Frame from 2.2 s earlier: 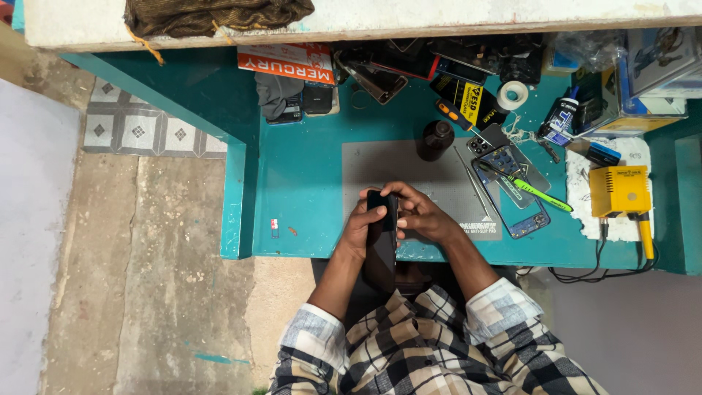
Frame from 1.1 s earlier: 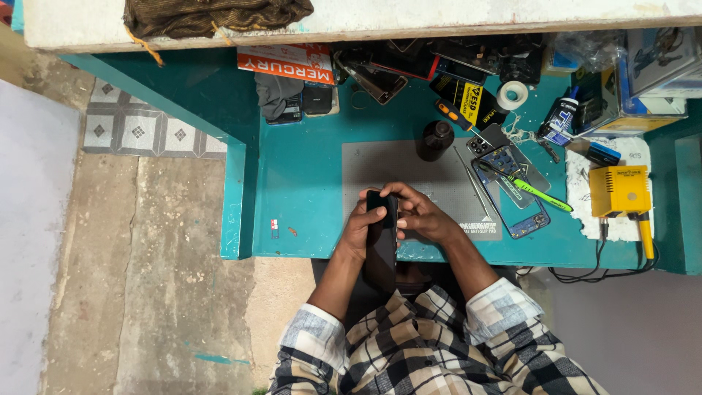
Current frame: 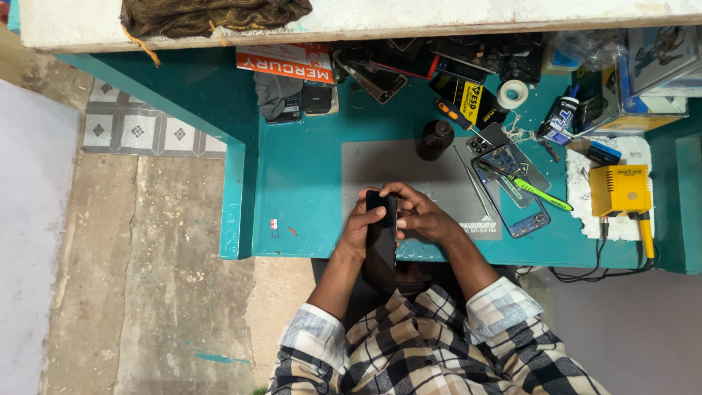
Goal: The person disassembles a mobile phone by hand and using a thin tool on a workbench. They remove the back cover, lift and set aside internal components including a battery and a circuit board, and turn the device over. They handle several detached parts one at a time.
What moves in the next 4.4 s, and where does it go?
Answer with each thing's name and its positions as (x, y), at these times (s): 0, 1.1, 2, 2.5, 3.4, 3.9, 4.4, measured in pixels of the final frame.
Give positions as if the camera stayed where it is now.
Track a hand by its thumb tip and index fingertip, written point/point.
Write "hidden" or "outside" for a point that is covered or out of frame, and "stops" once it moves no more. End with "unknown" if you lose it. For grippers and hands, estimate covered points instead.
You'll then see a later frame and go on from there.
black smartphone with exposed back: (382, 235) (382, 233) (385, 209) (400, 181) (408, 197) stops
left hand: (382, 208)/(396, 199) (384, 208)/(396, 198) (375, 184)/(383, 178) (373, 185)/(361, 155) (382, 226)/(371, 179) (381, 221)/(371, 178) (381, 221)/(370, 177)
right hand: (400, 224)/(383, 194) (402, 224)/(383, 192) (397, 237)/(395, 207) (426, 202)/(424, 184) (420, 224)/(429, 177) (456, 199)/(466, 178) (544, 190)/(546, 173)

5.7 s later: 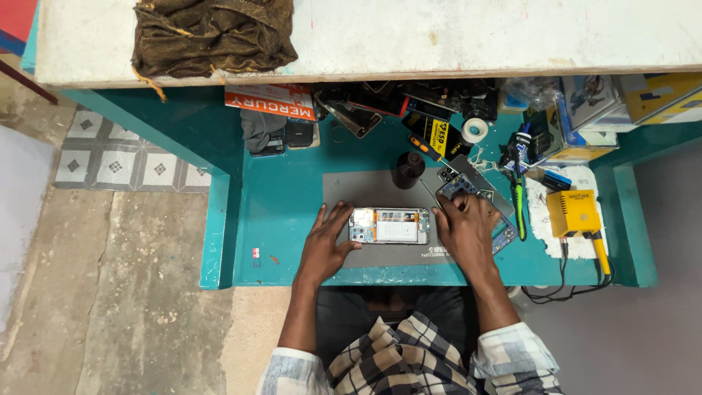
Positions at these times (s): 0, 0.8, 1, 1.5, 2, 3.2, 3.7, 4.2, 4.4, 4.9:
blue phone midframe: (476, 208) (476, 208) (476, 208) (476, 208) (476, 208) (477, 207) (408, 240) (389, 227) stops
metal tweezers: (435, 202) (436, 198) (437, 199) (441, 202) (498, 179) stops
left hand: (362, 247)/(353, 207) (363, 245)/(353, 206) (364, 245)/(353, 205) (365, 245)/(355, 206) (364, 245)/(354, 205) (364, 247)/(354, 206) (365, 244)/(354, 205) (362, 245)/(354, 205) (361, 241)/(350, 204) (374, 236)/(374, 234)
right hand: (435, 213)/(439, 196) (439, 212)/(441, 206) (441, 214)/(447, 212) (445, 217)/(449, 212) (501, 193)/(505, 190) (464, 233)/(505, 192) (413, 268)/(424, 215) (395, 254)/(409, 210) (392, 250)/(414, 212) (386, 250)/(410, 218)

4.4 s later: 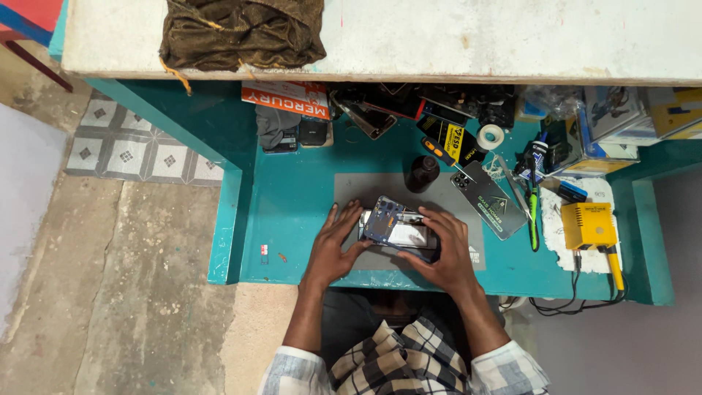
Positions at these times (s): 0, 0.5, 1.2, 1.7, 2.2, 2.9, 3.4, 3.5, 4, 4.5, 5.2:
blue phone midframe: (401, 229) (402, 230) (462, 222) (456, 222) (444, 229) (437, 235) (444, 232) (451, 230) (496, 226) (502, 207) (499, 208)
left hand: (370, 245)/(361, 207) (383, 241)/(382, 239) (354, 226)/(357, 213) (371, 239)/(373, 231) (371, 240)/(371, 231) (376, 243)/(358, 211) (378, 245)/(358, 212) (378, 246)/(358, 212) (380, 251)/(362, 212) (383, 269)/(364, 209) (379, 253)/(364, 211)
right hand: (401, 256)/(426, 219) (395, 255)/(422, 224) (447, 243)/(482, 218) (443, 243)/(474, 217) (436, 252)/(465, 223) (433, 257)/(459, 226) (439, 251)/(465, 222) (443, 249)/(471, 220) (481, 242)/(521, 225) (483, 221)/(526, 203) (480, 219)/(520, 201)

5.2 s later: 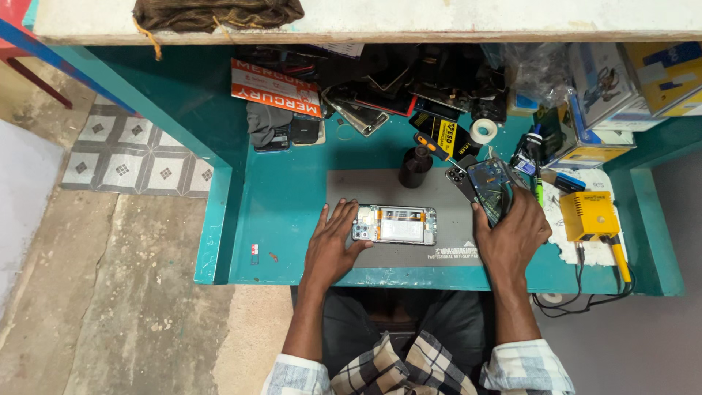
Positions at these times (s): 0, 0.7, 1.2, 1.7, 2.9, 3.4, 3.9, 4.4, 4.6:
black smartphone with exposed back: (394, 224) (389, 223) (392, 223) (394, 219) (375, 220) (374, 212) stops
left hand: (373, 247)/(356, 205) (371, 243)/(355, 202) (370, 242)/(355, 203) (375, 247)/(354, 205) (366, 209)/(375, 201) (360, 203)/(370, 208) (350, 207)/(369, 212) (351, 208)/(364, 226) (350, 210)/(355, 231)
right hand: (475, 208)/(514, 186) (395, 253)/(401, 204) (395, 249)/(406, 212) (400, 245)/(417, 215) (398, 222)/(387, 227) (395, 220)/(392, 217) (396, 220)/(392, 216) stops

